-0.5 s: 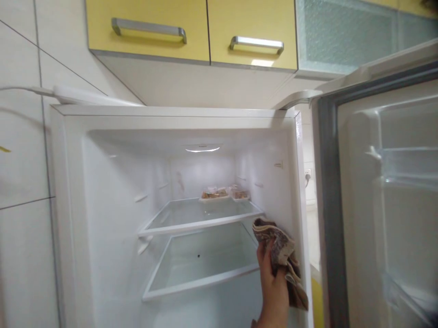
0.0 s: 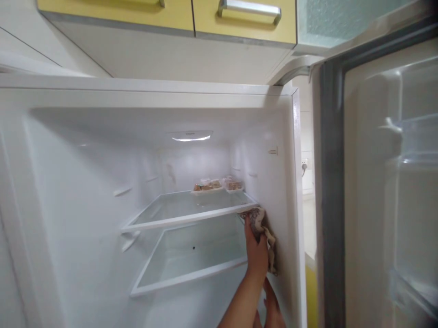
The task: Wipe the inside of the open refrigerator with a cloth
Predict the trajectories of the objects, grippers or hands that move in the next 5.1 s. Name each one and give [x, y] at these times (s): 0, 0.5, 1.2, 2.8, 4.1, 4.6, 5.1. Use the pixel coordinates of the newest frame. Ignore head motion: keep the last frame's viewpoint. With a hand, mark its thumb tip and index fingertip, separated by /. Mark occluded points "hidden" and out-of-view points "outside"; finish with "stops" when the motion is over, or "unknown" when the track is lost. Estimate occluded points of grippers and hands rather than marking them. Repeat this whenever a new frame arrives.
gray-brown patterned cloth: [263, 231] [261, 233] [257, 235] [241, 210] [252, 222] [240, 232] [227, 243]

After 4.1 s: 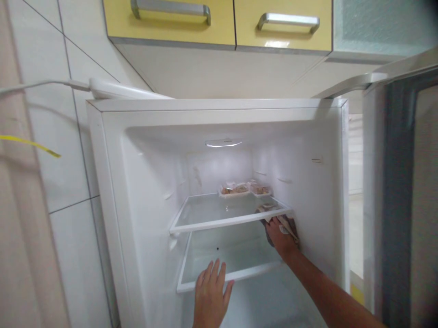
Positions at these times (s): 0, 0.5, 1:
gray-brown patterned cloth: [282, 225] [273, 234] [262, 244]

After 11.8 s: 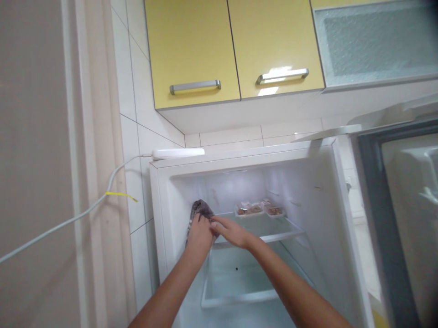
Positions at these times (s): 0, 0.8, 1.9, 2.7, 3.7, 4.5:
gray-brown patterned cloth: [200, 215] [199, 213] [196, 220] [206, 200] [202, 209] [199, 213]
left hand: [214, 227]/[215, 222] [209, 224]/[211, 215] [195, 243]/[202, 224] [213, 210]/[212, 201] [211, 221]/[207, 218] [204, 228]/[204, 217]
right hand: [215, 222]/[210, 224] [272, 237]/[266, 232] [273, 237]/[267, 232] [274, 237]/[267, 230] [274, 240]/[268, 233] [275, 241]/[268, 233]

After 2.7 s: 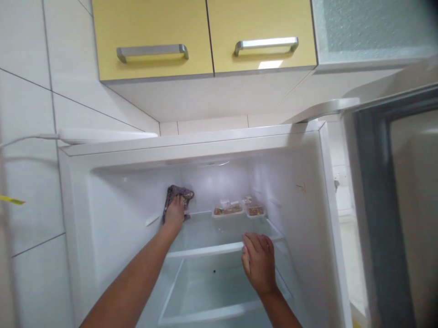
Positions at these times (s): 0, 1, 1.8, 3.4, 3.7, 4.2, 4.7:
gray-brown patterned cloth: [178, 200] [166, 212] [157, 219] hidden [133, 233] [153, 187] [173, 189]
left hand: [184, 212]/[186, 201] [175, 227]/[173, 222] [159, 237]/[165, 223] unknown
right hand: [247, 247]/[240, 238] [247, 250]/[241, 241] [248, 252]/[241, 242] [249, 254]/[241, 242] [249, 254]/[241, 243] [250, 255]/[241, 242] [252, 254]/[241, 240]

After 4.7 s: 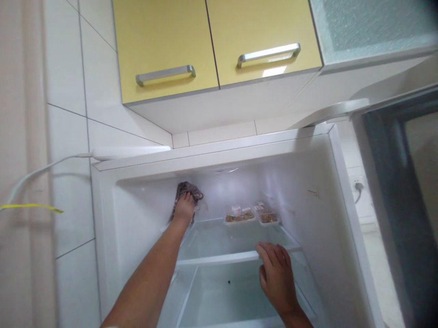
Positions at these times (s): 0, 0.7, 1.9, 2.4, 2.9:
gray-brown patterned cloth: [187, 196] [186, 197] [166, 198] [184, 201] [179, 217]
left hand: [192, 205]/[193, 203] [195, 208]/[194, 206] [177, 209]/[177, 210] [190, 210]/[192, 210] [184, 235]/[186, 238]

